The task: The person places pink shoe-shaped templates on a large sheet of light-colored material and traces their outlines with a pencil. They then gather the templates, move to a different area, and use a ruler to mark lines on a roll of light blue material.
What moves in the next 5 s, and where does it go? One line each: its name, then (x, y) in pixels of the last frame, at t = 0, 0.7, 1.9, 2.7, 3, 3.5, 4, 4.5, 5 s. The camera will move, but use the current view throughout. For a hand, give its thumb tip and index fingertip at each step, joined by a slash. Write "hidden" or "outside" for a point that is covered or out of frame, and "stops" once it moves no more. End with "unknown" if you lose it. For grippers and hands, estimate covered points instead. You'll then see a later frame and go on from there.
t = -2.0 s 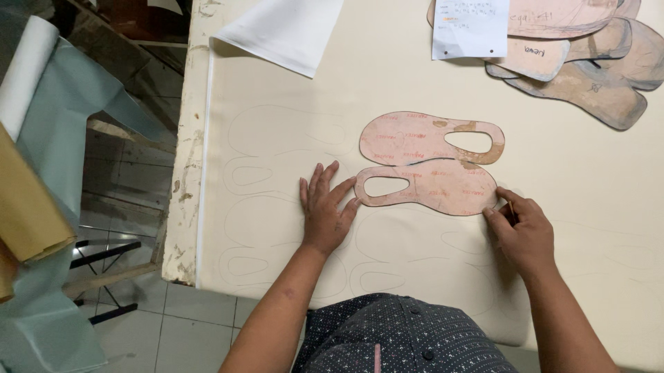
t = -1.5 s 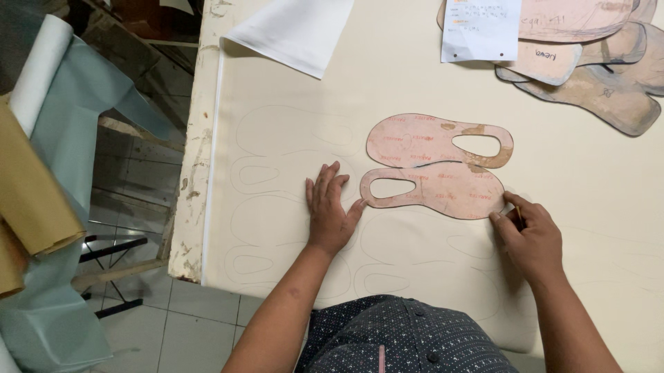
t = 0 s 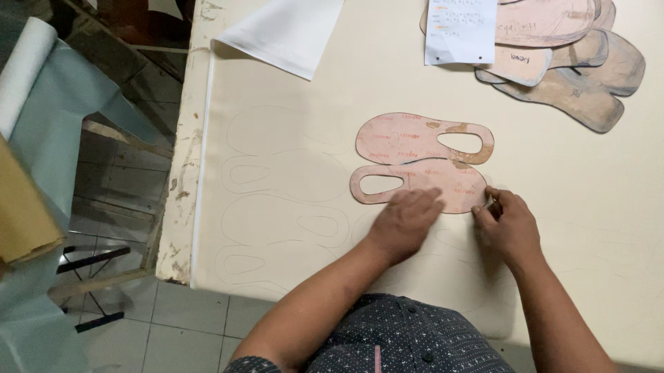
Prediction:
short yellow pencil: (491, 202) hidden hidden hidden (472, 124) (485, 160) (493, 202) (496, 204) (499, 207)
left hand: (426, 218)/(441, 201) (468, 242)/(464, 221) (472, 245)/(472, 209) (470, 251)/(468, 216) (466, 245)/(467, 203) (457, 248)/(460, 205) (455, 228)/(455, 208) (465, 179)/(453, 206) (452, 208)/(457, 205)
right hand: (476, 209)/(492, 192) (425, 193)/(427, 190) (410, 164)/(410, 165) (394, 115)/(398, 114) (474, 125)/(475, 122) (483, 165)/(486, 163) (497, 207)/(499, 203) (434, 217)/(434, 208) (479, 201)/(471, 205)

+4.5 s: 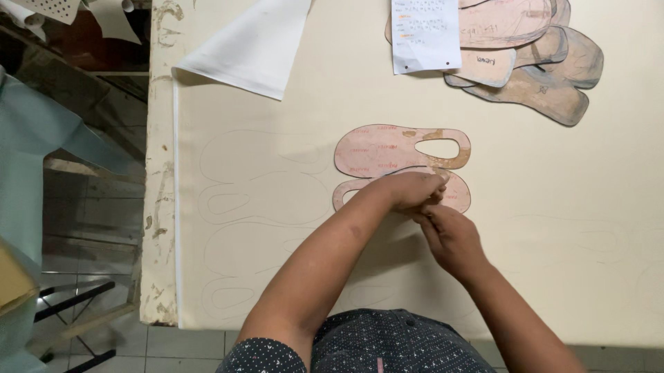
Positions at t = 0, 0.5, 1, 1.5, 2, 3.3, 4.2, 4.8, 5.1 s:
short yellow pencil: (479, 200) (482, 203) (405, 171) (444, 161) (455, 136) (430, 167) hidden hidden (485, 169)
left hand: (447, 177)/(438, 204) (437, 208)/(442, 203) (430, 209)/(430, 201) (427, 204)/(438, 189) (427, 212)/(430, 165) (431, 221)/(432, 210) (440, 218)/(441, 188) (444, 229)/(440, 199) (408, 210)/(417, 187)
right hand: (421, 220)/(420, 210) (463, 200)/(455, 204) (410, 171)/(407, 169) (447, 159)/(448, 156) (452, 136)/(453, 134) (428, 172)/(428, 166) (363, 201)/(365, 199) (404, 177)/(404, 176) (477, 171)/(466, 171)

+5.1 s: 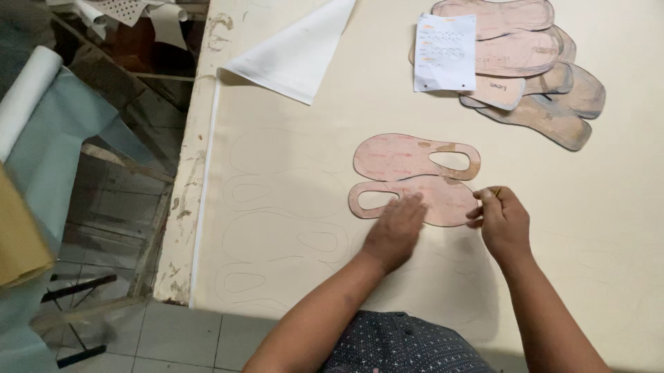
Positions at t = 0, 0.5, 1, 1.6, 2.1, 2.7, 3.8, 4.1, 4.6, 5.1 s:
joined pair of pink shoe templates with heel cutouts: (415, 178) (392, 203) (377, 266) (431, 251) (615, 222) (524, 195) (524, 193) (526, 191) (522, 194) (519, 194)
short yellow pencil: (492, 191) (448, 228) (465, 245) (487, 265) (531, 242) (588, 212) (597, 240) (580, 237) stops
left hand: (415, 225)/(425, 203) (329, 199)/(312, 197) (321, 281)/(324, 275) (351, 259)/(349, 244) (353, 266)/(352, 254) (427, 262)/(421, 239) (434, 239)/(423, 215) (439, 238)/(430, 216) (439, 240)/(429, 224) (436, 241)/(428, 224)
right hand: (485, 192)/(474, 192) (445, 235)/(437, 225) (440, 261)/(436, 249) (474, 267)/(471, 261) (631, 277)/(637, 274) (562, 215)/(579, 207) (580, 236)/(579, 235) (560, 242)/(565, 220) (559, 247)/(562, 226) (559, 245)/(561, 224)

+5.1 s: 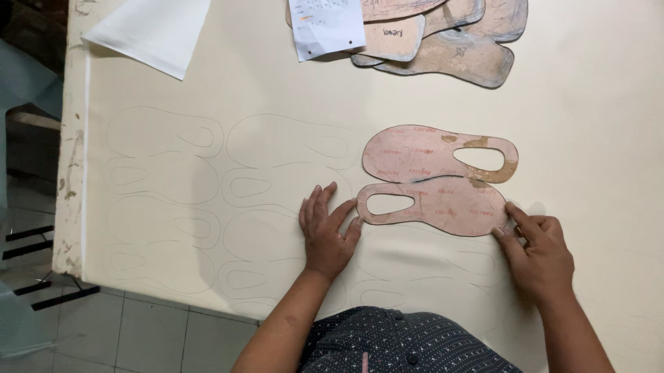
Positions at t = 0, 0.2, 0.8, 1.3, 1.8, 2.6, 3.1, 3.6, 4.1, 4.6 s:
short yellow pencil: (520, 230) (519, 231) (521, 229) hidden hidden hidden hidden hidden (504, 190) hidden
left hand: (359, 222)/(354, 204) (358, 220)/(355, 203) (361, 220)/(346, 203) (361, 220)/(357, 203) (359, 220)/(355, 204) (360, 220)/(354, 204) (360, 219)/(355, 203) (444, 234)/(455, 218) (477, 228)/(471, 215) (483, 236)/(490, 222)
right hand: (497, 231)/(508, 208) (495, 233)/(507, 209) (499, 232)/(510, 208) (498, 233)/(511, 210) (497, 234)/(509, 209) (495, 232)/(506, 210) (496, 231)/(508, 208) (498, 227)/(513, 205) (507, 199)/(501, 188) (441, 212)/(440, 206)

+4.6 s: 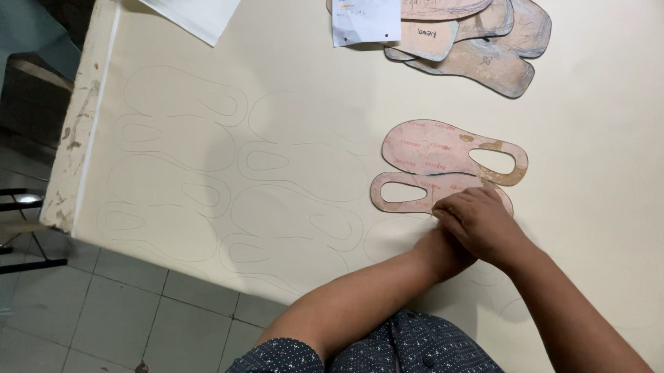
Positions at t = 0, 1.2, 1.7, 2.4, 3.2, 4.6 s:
short yellow pencil: hidden hidden hidden (526, 161) (501, 223) (453, 195)
left hand: (472, 247)/(478, 234) (477, 242)/(486, 225) (470, 248)/(480, 223) (457, 248)/(467, 227) (448, 234)/(454, 226) (450, 243)/(457, 218)
right hand: (439, 215)/(439, 210) (431, 180)/(430, 179) (390, 140)/(392, 141) (529, 163)/(529, 162) (503, 229)/(504, 226) (445, 192)/(441, 188)

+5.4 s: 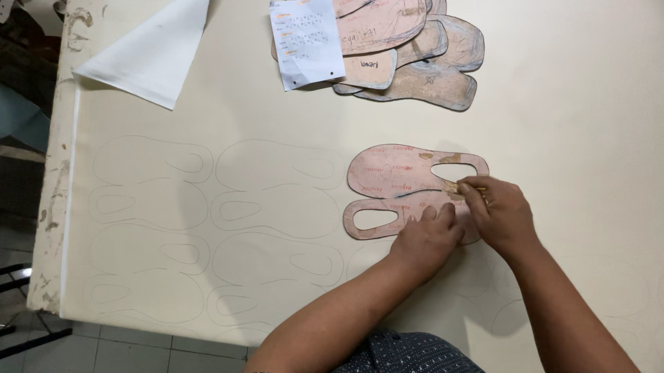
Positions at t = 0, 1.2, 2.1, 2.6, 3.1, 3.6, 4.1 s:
short yellow pencil: (470, 189) (437, 169) (460, 189) (418, 199) (443, 193) (468, 187) (493, 181)
left hand: (449, 240)/(453, 227) (447, 229)/(448, 199) (417, 251)/(418, 223) (401, 259)/(395, 226) (409, 267)/(395, 225) (412, 269)/(397, 226) (386, 238)/(372, 212)
right hand: (464, 184)/(463, 183) (439, 168)/(440, 164) (457, 191)/(460, 188) (421, 203)/(422, 198) (400, 218)/(403, 214) (380, 210)/(379, 202) (489, 184)/(486, 193)

